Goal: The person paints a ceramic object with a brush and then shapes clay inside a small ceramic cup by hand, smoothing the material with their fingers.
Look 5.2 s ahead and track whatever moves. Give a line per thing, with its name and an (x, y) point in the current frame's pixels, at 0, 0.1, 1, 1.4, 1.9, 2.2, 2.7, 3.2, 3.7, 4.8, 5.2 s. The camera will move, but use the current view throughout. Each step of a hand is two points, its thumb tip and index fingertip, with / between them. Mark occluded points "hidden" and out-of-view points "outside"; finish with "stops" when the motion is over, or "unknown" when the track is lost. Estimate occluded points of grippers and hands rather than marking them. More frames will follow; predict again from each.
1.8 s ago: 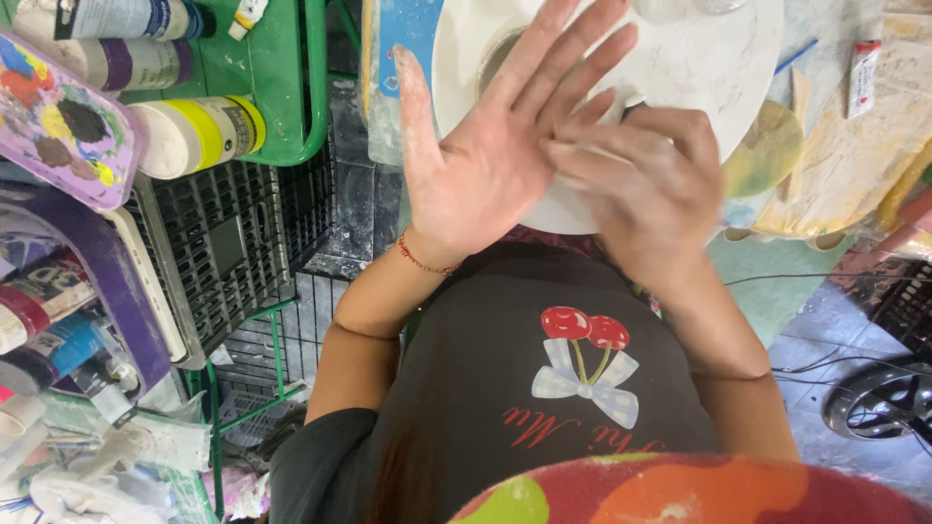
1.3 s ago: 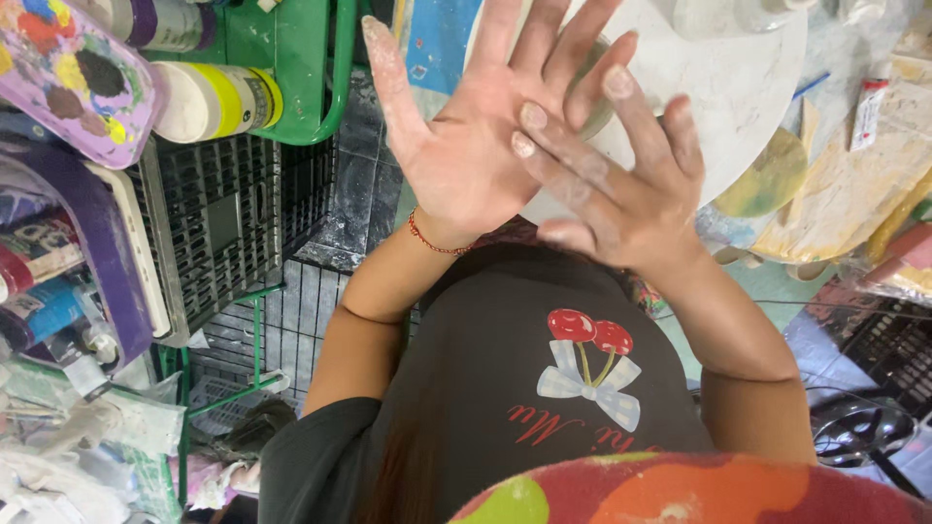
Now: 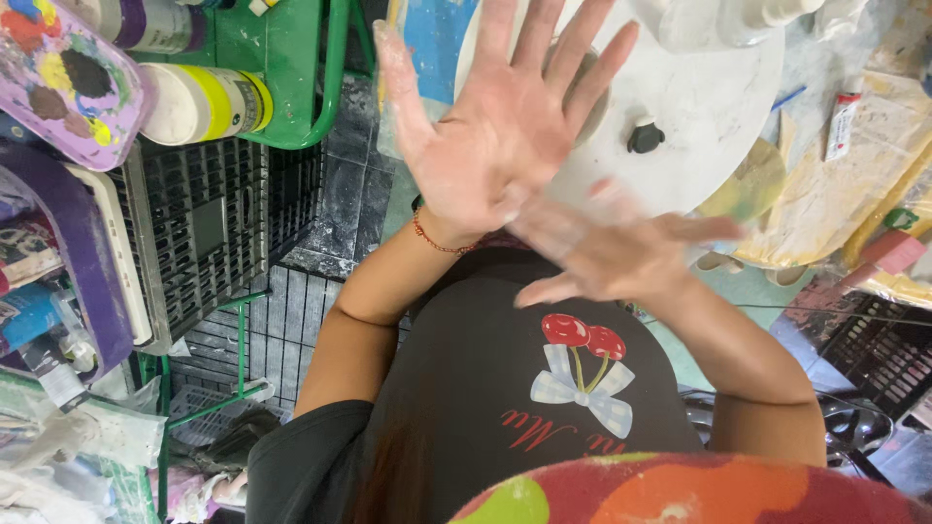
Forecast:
small pale clay ball: (502, 208) (508, 204) (554, 172) (617, 190) (593, 241) (592, 243) (610, 235) hidden hidden hidden hidden
left hand: (376, 40)/outside (393, 39)/outside (407, 41)/outside (591, 201)/(619, 124) (594, 256)/(596, 237) (581, 258)/(592, 235) (593, 250)/(603, 234) (589, 219)/(569, 209) (581, 183)/(605, 156) (453, 46)/(600, 5) (458, 65)/(596, 18)
right hand: (724, 200)/(597, 207) (538, 216)/(558, 139) (558, 212)/(578, 173) (611, 196)/(629, 183) (604, 243)/(614, 244) (611, 240)/(612, 246) (615, 245)/(632, 245) (687, 233)/(677, 223) (610, 223)/(618, 223) (550, 302)/(562, 207) (574, 231)/(582, 199)

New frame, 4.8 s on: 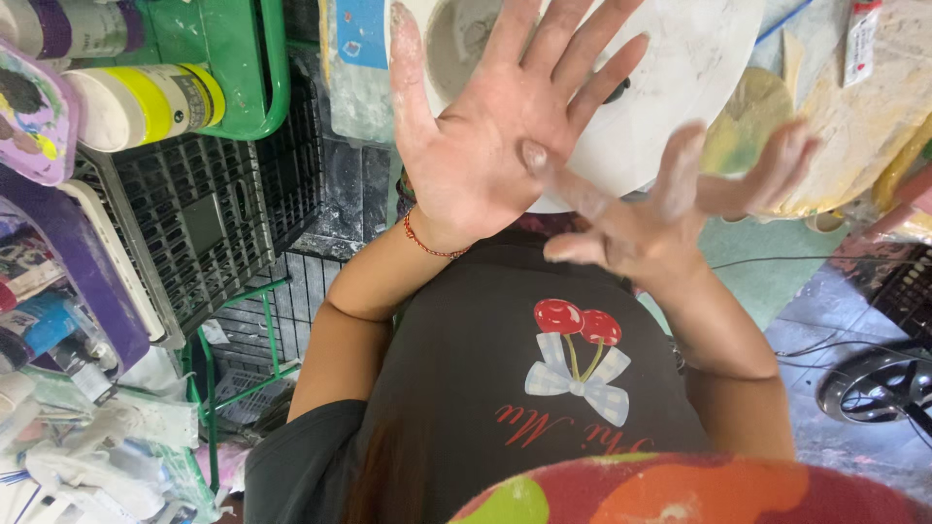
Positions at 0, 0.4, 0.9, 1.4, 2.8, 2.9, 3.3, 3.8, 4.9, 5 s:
small pale clay ball: hidden hidden hidden hidden (506, 121) (518, 119) (578, 165) (617, 190) (580, 213) (582, 211)
left hand: (389, 22)/outside (401, 41)/outside (391, 66)/outside (552, 134)/(639, 70) (485, 128)/(528, 116) (493, 130)/(536, 120) (575, 181)/(565, 175) (598, 198)/(616, 184) (518, 76)/(680, 71) (509, 69)/(672, 56)
right hand: (534, 289)/(539, 187) (554, 211)/(560, 176) (657, 173)/(685, 165) (634, 187)/(683, 185) (665, 190)/(649, 196) (636, 183)/(641, 176) (571, 185)/(620, 167) (610, 191)/(656, 191) (580, 225)/(596, 215) (581, 224)/(601, 208)

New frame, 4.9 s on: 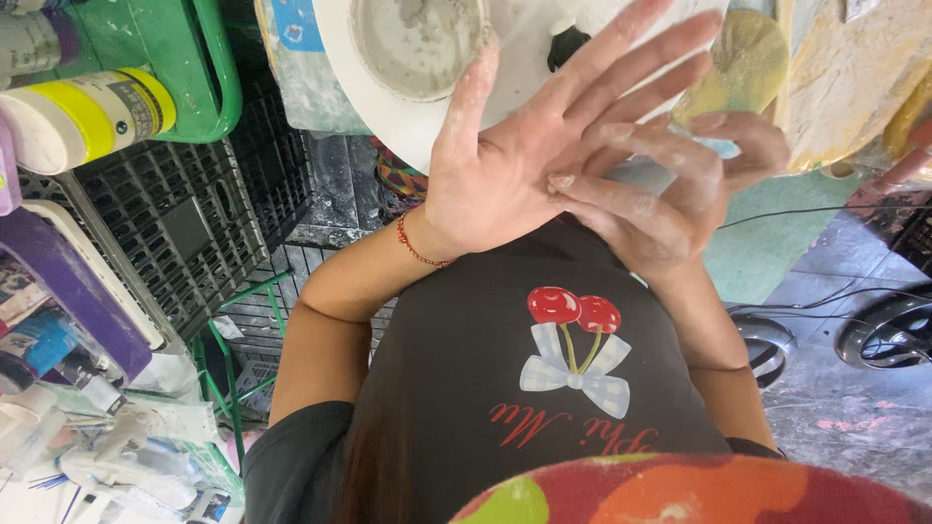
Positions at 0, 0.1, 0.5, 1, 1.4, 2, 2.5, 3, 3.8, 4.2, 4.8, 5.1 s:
small pale clay ball: (553, 189) (555, 186) (570, 162) (588, 132) (603, 108) (589, 190) (586, 194) hidden hidden hidden hidden hidden
left hand: (468, 40)/(651, 13) (457, 33)/outside (415, 72)/outside (494, 201)/(495, 38) (552, 137)/(545, 70) (566, 193)/(583, 179) (563, 202)/(577, 185) (568, 191)/(577, 182) (569, 187)/(569, 160) (528, 159)/(571, 121) (463, 18)/(616, 5) (470, 7)/outside
right hand: (557, 202)/(572, 189) (559, 201)/(577, 181) (619, 165)/(640, 159) (628, 79)/(652, 72) (590, 107)/(623, 97) (593, 205)/(614, 199) (596, 208)/(616, 197) (643, 179)/(661, 171) (603, 189)/(630, 179) (593, 168)/(618, 163) (566, 197)/(571, 175) (545, 250)/(553, 169)

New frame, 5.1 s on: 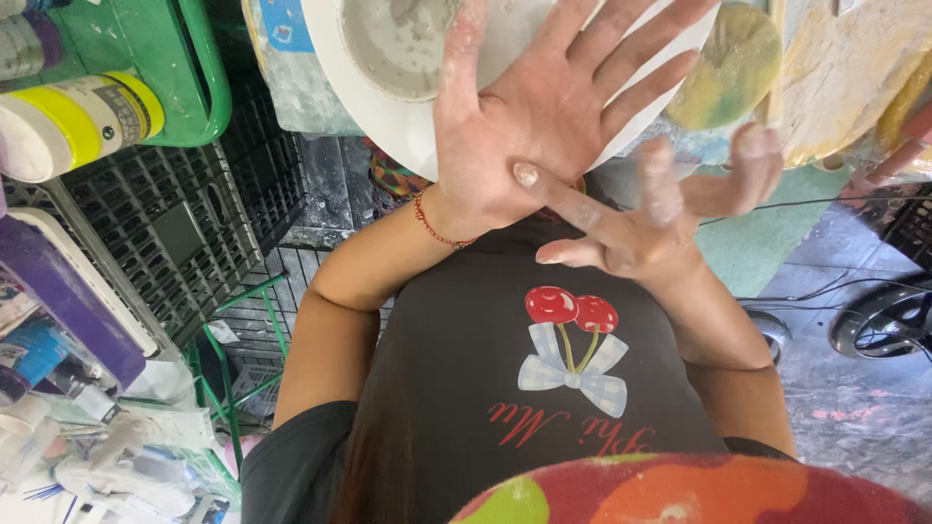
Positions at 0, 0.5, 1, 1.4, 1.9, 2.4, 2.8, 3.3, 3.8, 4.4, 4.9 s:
small pale clay ball: hidden hidden hidden hidden (554, 177) (559, 174) (572, 166) (576, 174) (569, 171) (561, 166) (606, 83)
left hand: outside (450, 12)/outside (444, 7)/outside (449, 9)/outside (458, 8)/outside (471, 15)/outside (476, 25)/outside (474, 23)/outside (397, 67)/outside (392, 120)/outside (385, 265)/(470, 119)
right hand: (538, 247)/(545, 165) (572, 288)/(568, 185) (573, 208)/(582, 156) (562, 231)/(566, 177) (579, 194)/(586, 170) (572, 188)/(585, 169) (585, 179)/(603, 156) (597, 187)/(614, 170) (578, 193)/(615, 163) (568, 184)/(597, 168) (615, 102)/(636, 75)

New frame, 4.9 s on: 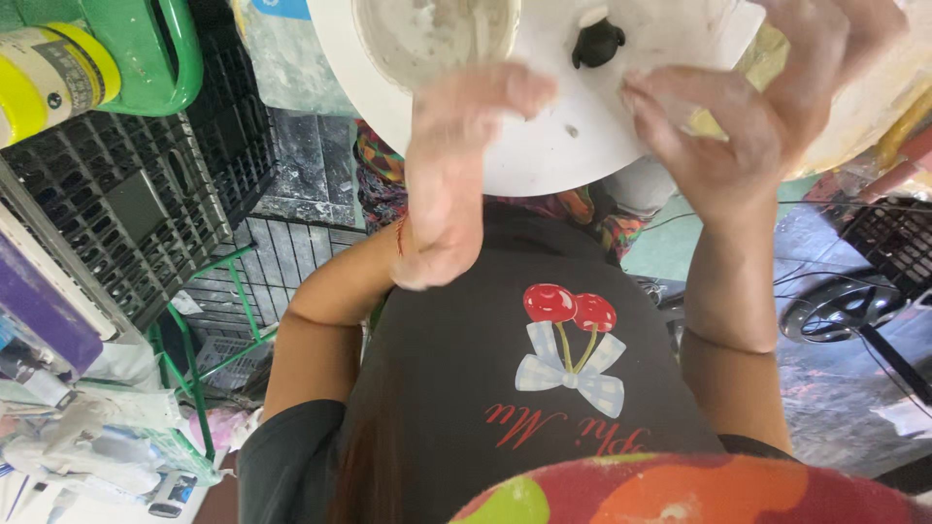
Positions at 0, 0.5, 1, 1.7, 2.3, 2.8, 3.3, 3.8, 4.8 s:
small pale clay ball: (626, 84) (609, 52) (610, 57) (611, 55) (623, 59) (617, 44) (621, 46) (620, 48) (639, 31)
left hand: (385, 273)/(495, 123) (435, 293)/(514, 189) (438, 290)/(515, 183) (448, 275)/(512, 178) (454, 262)/(512, 166) (470, 249)/(519, 155) (465, 252)/(523, 160) (464, 254)/(527, 156) (469, 242)/(523, 152)
right hand: (634, 106)/(660, 80) (636, 85)/(635, 54) (638, 92)/(634, 58) (643, 90)/(643, 61) (650, 90)/(660, 65) (656, 86)/(659, 59) (658, 83)/(671, 60) (656, 86)/(659, 60) (671, 64)/(709, 13)

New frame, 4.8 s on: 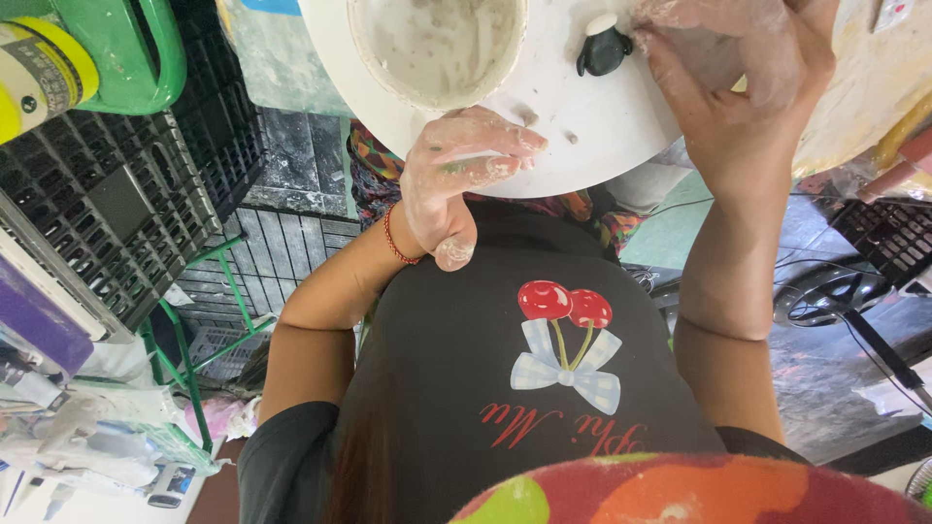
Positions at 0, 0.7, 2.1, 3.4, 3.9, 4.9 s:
small pale clay ball: (635, 29) (607, 50) (623, 48) hidden hidden hidden
left hand: (459, 251)/(514, 159) (449, 258)/(515, 159) (460, 245)/(510, 156) (558, 149)/(574, 140) (568, 198)/(582, 187) (546, 145)/(526, 141)
right hand: (668, 63)/(707, 12) (624, 75)/(641, 50) (641, 61)/(668, 54) (735, 163)/(690, 167) (658, 233)/(651, 216) (589, 144)/(728, 23)

